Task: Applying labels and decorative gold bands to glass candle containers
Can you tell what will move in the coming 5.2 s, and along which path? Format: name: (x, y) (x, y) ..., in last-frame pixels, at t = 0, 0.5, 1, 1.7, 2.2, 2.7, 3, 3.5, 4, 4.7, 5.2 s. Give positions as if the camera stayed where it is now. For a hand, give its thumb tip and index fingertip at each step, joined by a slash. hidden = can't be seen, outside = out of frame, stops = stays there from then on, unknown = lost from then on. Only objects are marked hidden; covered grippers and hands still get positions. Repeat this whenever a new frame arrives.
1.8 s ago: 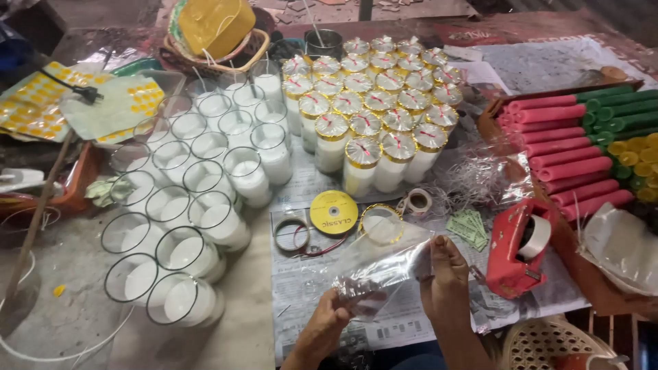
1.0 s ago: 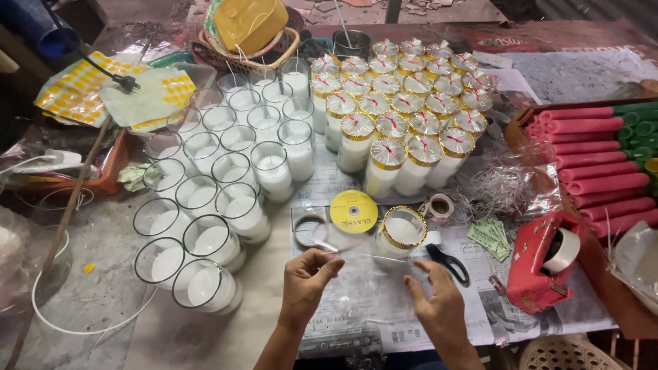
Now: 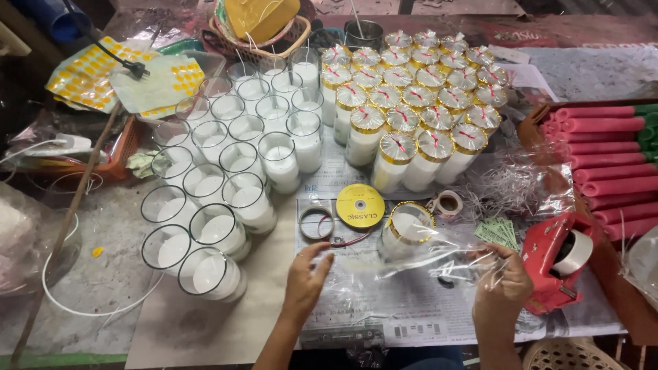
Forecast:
white glass candle with gold band: (406, 230) (406, 230) (406, 230) (406, 230) (406, 230) (406, 230) (406, 230) (406, 230) (406, 230) (424, 236) (420, 257)
clear cellophane wrapper: (432, 263) (406, 282) (375, 278) (354, 252) (384, 272) (344, 283) (377, 273) (349, 289) (366, 292) (369, 270) (381, 270)
left hand: (332, 256)/(332, 244) (300, 365)/(295, 331) (373, 269)/(363, 230) (338, 259)/(338, 254) (373, 303)/(376, 306) (344, 249)/(333, 254) (365, 298)/(362, 303) (317, 277)/(328, 267) (336, 282)/(359, 275) (352, 282)/(358, 255) (392, 271)/(392, 244)
right hand: (490, 266)/(481, 251) (432, 271)/(429, 268) (381, 269)/(387, 280) (369, 294)/(375, 299) (380, 260)/(385, 268) (342, 329)/(344, 327) (395, 288)/(392, 270) (363, 315)/(362, 299) (378, 296)/(384, 265) (428, 242)/(457, 205) (428, 273)/(463, 244)

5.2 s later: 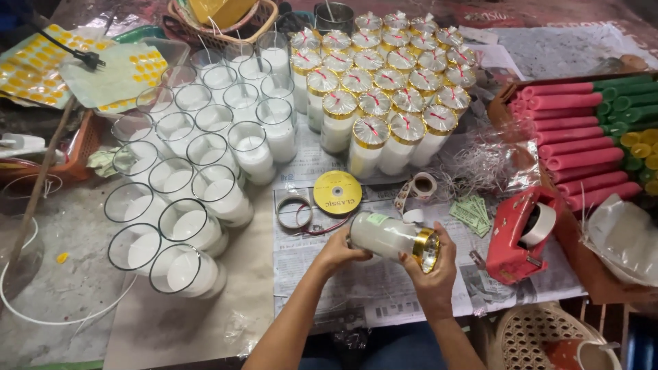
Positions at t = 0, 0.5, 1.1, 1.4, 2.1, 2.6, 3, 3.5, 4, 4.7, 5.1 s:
white glass candle with gold band: (394, 239) (381, 242) (374, 227) (374, 227) (374, 227) (374, 227) (372, 225) (370, 224) (373, 218) (371, 243) (371, 244)
clear cellophane wrapper: (360, 255) (367, 248) (375, 248) (377, 235) (369, 205) (372, 209) (419, 199) (368, 218) (374, 214) (360, 242) (362, 242)
left hand: (370, 255)/(370, 229) (361, 254)/(368, 220) (351, 240)/(353, 237) (349, 226)/(352, 226) (336, 187)/(338, 150) (345, 198)/(338, 198) (435, 229)/(394, 208) (375, 181)/(364, 198) (380, 161)/(373, 179) (295, 222)/(305, 232) (307, 239)/(305, 233)
right hand: (403, 254)/(436, 224) (376, 260)/(390, 216) (390, 242)/(387, 242) (400, 227)/(397, 225) (415, 211)/(413, 177) (423, 204)/(425, 199) (457, 200)/(460, 196) (427, 261)/(421, 260) (401, 242)/(396, 245) (430, 237)/(432, 238) (431, 237)/(433, 236)

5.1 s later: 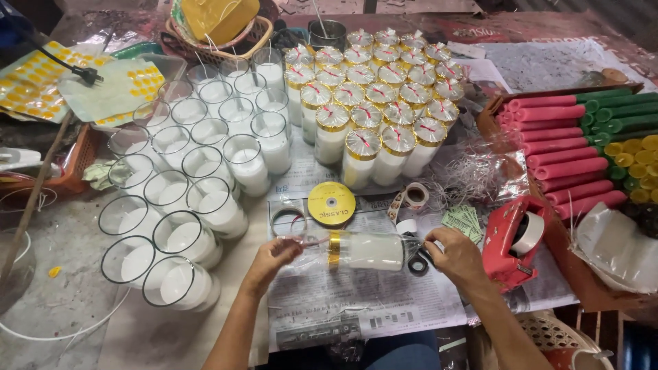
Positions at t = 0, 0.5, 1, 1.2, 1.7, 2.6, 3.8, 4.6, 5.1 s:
left hand: (302, 247)/(301, 241) (271, 226)/(260, 227) (347, 241)/(342, 244) (348, 251)/(345, 238) (346, 256)/(338, 252) (344, 246)/(332, 253) (339, 274)/(347, 240) (336, 272)/(348, 241) (333, 267)/(350, 242)
right hand: (426, 244)/(427, 244) (426, 247)/(428, 247) (418, 257)/(419, 236) (392, 263)/(392, 235) (393, 263)/(396, 252) (401, 256)/(405, 258) (528, 270)/(530, 269) (459, 276)/(459, 274) (395, 243)/(398, 241)

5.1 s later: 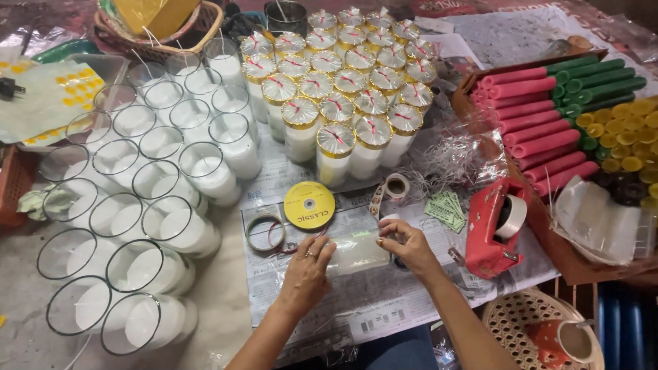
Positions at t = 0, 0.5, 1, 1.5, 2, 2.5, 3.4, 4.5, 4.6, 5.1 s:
white glass candle with gold band: (354, 253) (354, 253) (354, 253) (352, 253) (347, 257) (346, 256) (382, 241) (359, 259) (358, 256) (361, 250)
clear cellophane wrapper: (354, 253) (352, 253) (354, 253) (352, 253) (347, 257) (344, 257) (382, 241) (359, 259) stops
left hand: (318, 273)/(333, 245) (320, 275)/(332, 245) (325, 277)/(331, 245) (321, 276)/(329, 245) (327, 281)/(325, 245) (329, 278)/(314, 238) (378, 236)/(372, 223) (371, 268)/(370, 239) (372, 262)/(368, 241) (370, 254)/(364, 246)
right hand: (380, 241)/(382, 238) (381, 215)/(381, 214) (515, 253)/(515, 255) (508, 275)/(508, 275) (360, 267)/(358, 265) (328, 239)/(335, 229) (363, 271)/(371, 247) (367, 249)/(360, 244) (368, 249)/(358, 246) (542, 258)/(539, 254)

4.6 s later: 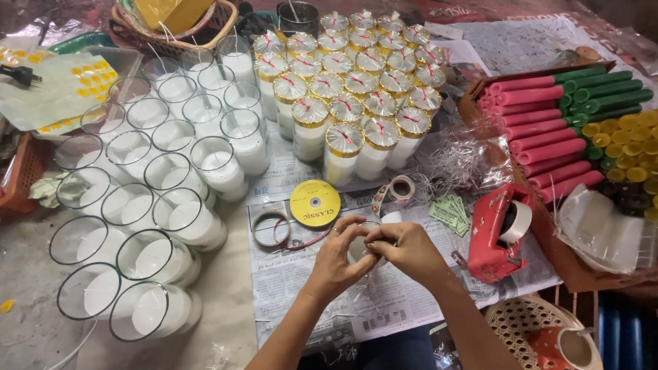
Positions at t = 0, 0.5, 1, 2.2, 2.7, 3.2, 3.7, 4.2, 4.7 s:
left hand: (376, 258)/(372, 237) (373, 251)/(368, 242) (374, 251)/(370, 242) (366, 244)/(367, 240) (366, 245)/(366, 245) (366, 247)/(366, 246) (364, 246)/(364, 244) (362, 243)/(367, 239) (346, 249)/(362, 236)
right hand: (371, 245)/(362, 242) (543, 262)/(541, 258) (530, 249)/(529, 249) (374, 250)/(374, 248) (373, 214)/(373, 214) (514, 254)/(515, 256) (508, 282)/(505, 285) (392, 251)/(384, 249) (365, 246)/(367, 221)

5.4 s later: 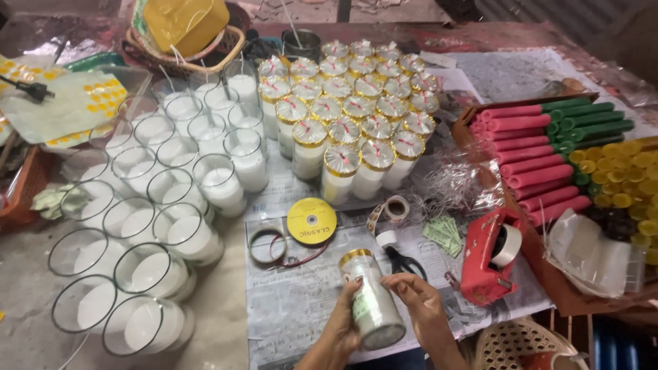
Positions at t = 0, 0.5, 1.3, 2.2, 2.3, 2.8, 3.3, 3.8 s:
white glass candle with gold band: (371, 298) (356, 264) (362, 268) (366, 266) (369, 268) (353, 261) stops
clear cellophane wrapper: (369, 292) (354, 258) (364, 262) (368, 263) (374, 261) (352, 258) stops
left hand: (361, 282)/(376, 283) (369, 289)/(366, 267) (352, 248)/(350, 258) (371, 255)/(365, 258) (371, 258)/(366, 259) (313, 265)/(307, 244) (286, 290)/(282, 279) (307, 279)/(306, 264)
right hand: (399, 284)/(389, 285) (361, 259)/(358, 252) (405, 267)/(403, 248) (335, 262)/(349, 246) (342, 261)/(352, 252) (418, 229)/(414, 226) (421, 209)/(416, 206) (450, 184)/(443, 185)

